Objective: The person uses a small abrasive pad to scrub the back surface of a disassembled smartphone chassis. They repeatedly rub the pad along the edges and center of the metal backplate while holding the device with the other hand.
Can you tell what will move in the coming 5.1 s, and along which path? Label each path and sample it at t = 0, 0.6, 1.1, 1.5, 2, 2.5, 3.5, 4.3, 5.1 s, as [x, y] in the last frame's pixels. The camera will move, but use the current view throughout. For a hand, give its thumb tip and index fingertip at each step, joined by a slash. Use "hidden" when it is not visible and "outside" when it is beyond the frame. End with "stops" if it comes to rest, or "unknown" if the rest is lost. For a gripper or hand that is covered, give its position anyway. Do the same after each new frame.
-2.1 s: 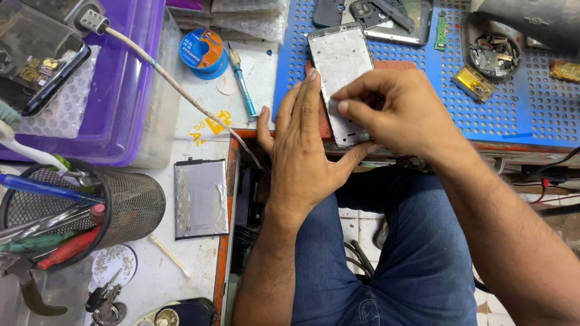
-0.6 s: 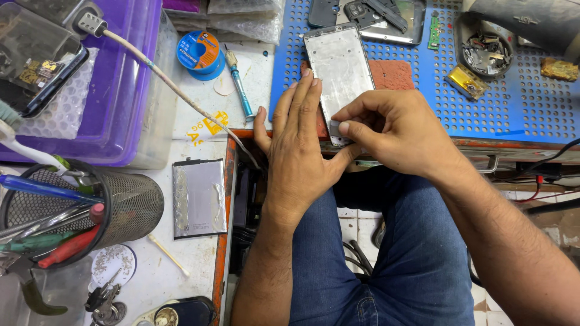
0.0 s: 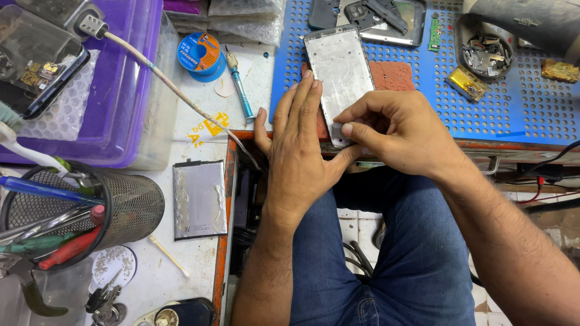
small gray abrasive pad: [337, 130] [339, 141] [337, 132] [337, 132] [336, 135] [336, 134] [346, 100] stops
left hand: [366, 153]/[316, 84] [364, 147]/[318, 82] [366, 150]/[317, 82] [366, 154]/[317, 82] [364, 151]/[317, 83] [363, 150]/[316, 84] [339, 153]/[340, 149] [332, 149]/[339, 130] [343, 141]/[336, 136]
right hand: [349, 129]/[343, 120] [349, 140]/[341, 136] [347, 131]/[343, 123] [346, 131]/[342, 124] [348, 135]/[343, 128] [349, 133]/[343, 126] [352, 100]/[344, 86] stops

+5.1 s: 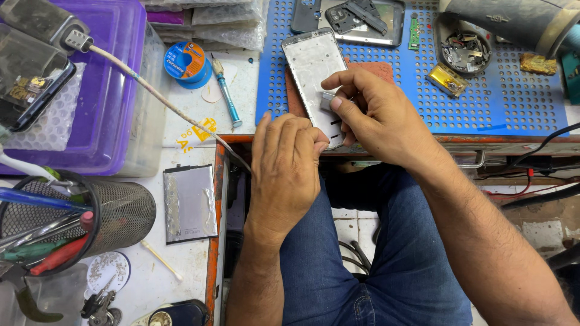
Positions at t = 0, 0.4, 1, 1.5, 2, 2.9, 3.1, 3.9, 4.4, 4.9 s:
silver smartphone chassis: [321, 90] [323, 91] [327, 88] [331, 85] [359, 73] [303, 84] [307, 79] [356, 93] [345, 95] [338, 92]
small gray abrasive pad: [328, 101] [327, 102] [330, 105] [485, 110] [445, 158] hidden hidden hidden [324, 95] [294, 96]
left hand: [328, 141]/[320, 136] [327, 140]/[321, 138] [302, 146]/[303, 152] [390, 118]/[289, 83] [377, 103]/[314, 17] [327, 105]/[252, 30] [325, 106]/[261, 30] [363, 139]/[342, 36] [343, 152]/[257, 80] [331, 144]/[238, 85]
right hand: [335, 101]/[326, 86] [333, 102]/[325, 84] [336, 100]/[328, 79] [489, 119]/[502, 111] [449, 168]/[459, 149] [376, 72]/[387, 70] [393, 57]/[403, 56] [479, 54]/[475, 41] [333, 105]/[332, 93] [308, 99]/[304, 87]

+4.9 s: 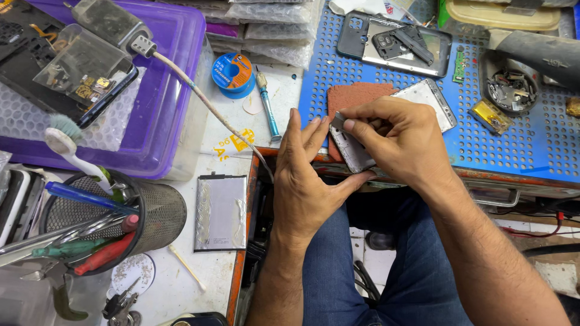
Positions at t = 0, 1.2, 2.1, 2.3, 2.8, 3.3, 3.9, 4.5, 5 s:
left hand: [372, 173]/[293, 110] [370, 174]/[299, 108] [370, 174]/[299, 109] [370, 174]/[299, 109] [365, 168]/[300, 100] [366, 166]/[302, 103] [365, 167]/[303, 104] stops
right hand: [352, 126]/[349, 114] [349, 126]/[346, 116] [347, 122]/[342, 113] [350, 126]/[342, 115] [353, 117]/[346, 103] [345, 118]/[334, 105] [345, 109]/[335, 96] [347, 110]/[336, 99] [347, 113]/[335, 102]

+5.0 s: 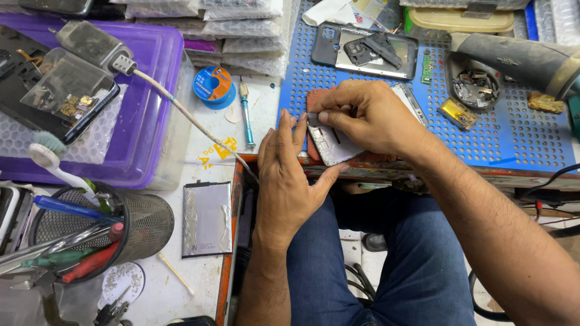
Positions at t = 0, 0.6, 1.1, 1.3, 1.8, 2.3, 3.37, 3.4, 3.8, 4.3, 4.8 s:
small gray abrasive pad: [314, 119] [315, 122] [312, 118] [313, 116] [313, 121] [314, 118] [315, 123] [314, 124] [313, 120] [314, 123] [317, 130]
right hand: [323, 118]/[311, 108] [325, 123]/[315, 115] [322, 119]/[313, 107] [323, 113]/[314, 103] [324, 120]/[315, 112] [323, 116]/[312, 106] [323, 124]/[313, 115] [322, 125]/[312, 117] [322, 120]/[314, 109] [327, 122]/[318, 114] [325, 131]/[316, 125]

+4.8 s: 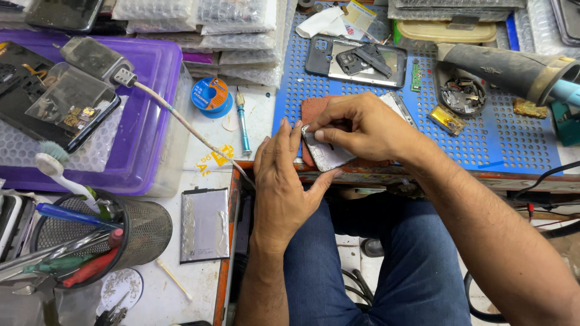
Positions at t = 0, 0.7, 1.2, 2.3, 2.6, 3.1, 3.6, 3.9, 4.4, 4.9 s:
small gray abrasive pad: [310, 137] [309, 136] [311, 140] [314, 146] [315, 146] [324, 130] [311, 130] [311, 131] [315, 143] [312, 142]
left hand: [336, 174]/[284, 121] [336, 174]/[284, 120] [336, 174]/[286, 119] [337, 175]/[294, 120] [337, 174]/[294, 121] [340, 172]/[296, 117] stops
right hand: [318, 137]/[310, 131] [321, 134]/[315, 130] [324, 141]/[319, 134] [328, 149]/[324, 142] [327, 145]/[323, 139] [334, 132]/[333, 127] [321, 130]/[313, 123] [321, 131]/[314, 125] [323, 145]/[317, 140] [323, 141]/[318, 136]

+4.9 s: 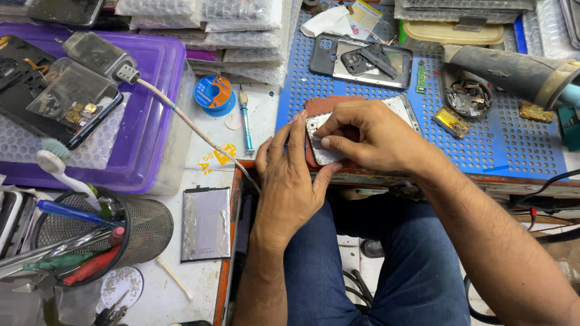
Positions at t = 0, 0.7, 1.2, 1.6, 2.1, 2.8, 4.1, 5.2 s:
small gray abrasive pad: [316, 142] [315, 143] [318, 153] [321, 153] [319, 150] [323, 127] [321, 131] [319, 158]
left hand: [339, 168]/[298, 115] [338, 169]/[299, 115] [339, 169]/[300, 115] [340, 169]/[301, 116] [340, 169]/[302, 115] [319, 172]/[323, 153] [313, 169]/[317, 161] [331, 173]/[289, 113]
right hand: [327, 142]/[322, 137] [328, 141]/[324, 137] [326, 152]/[319, 146] [331, 155]/[325, 150] [331, 149]/[324, 144] [332, 126]/[327, 123] [329, 131]/[322, 124] [327, 158]/[319, 152]

